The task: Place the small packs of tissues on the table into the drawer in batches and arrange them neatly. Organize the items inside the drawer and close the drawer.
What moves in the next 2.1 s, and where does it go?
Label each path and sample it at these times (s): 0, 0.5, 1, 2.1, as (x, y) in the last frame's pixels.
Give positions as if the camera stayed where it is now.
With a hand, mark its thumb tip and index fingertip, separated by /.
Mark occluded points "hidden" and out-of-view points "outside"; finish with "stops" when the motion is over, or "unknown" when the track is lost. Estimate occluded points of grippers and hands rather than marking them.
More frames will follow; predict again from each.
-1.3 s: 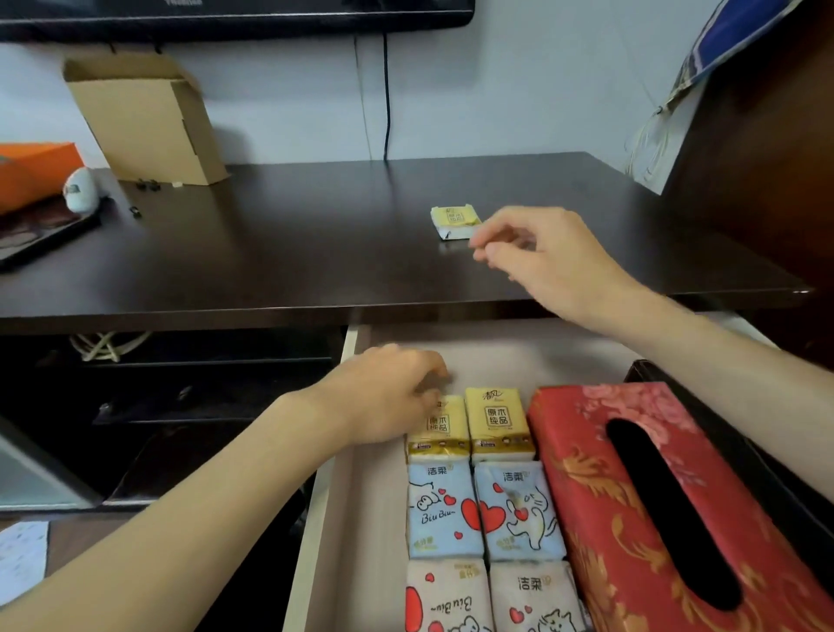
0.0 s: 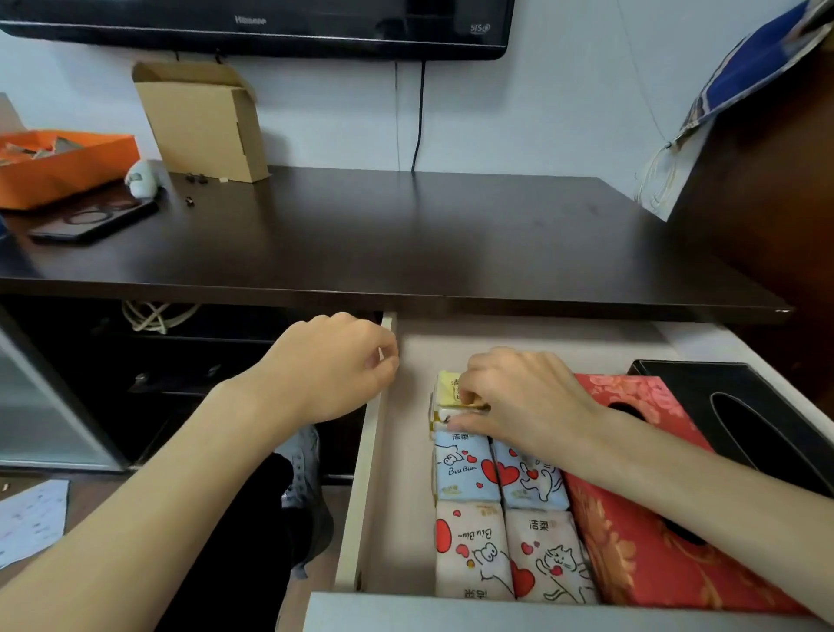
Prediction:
drawer with silver-edged dark front: (586, 469) (586, 469) (601, 483) (557, 381)
left hand: (396, 354)/(395, 361) (446, 407)/(446, 412) outside/(440, 467) (463, 490)/(424, 417)
right hand: (438, 422)/(469, 402) (599, 495)/(569, 478) outside/(689, 517) (657, 478)/(726, 424)

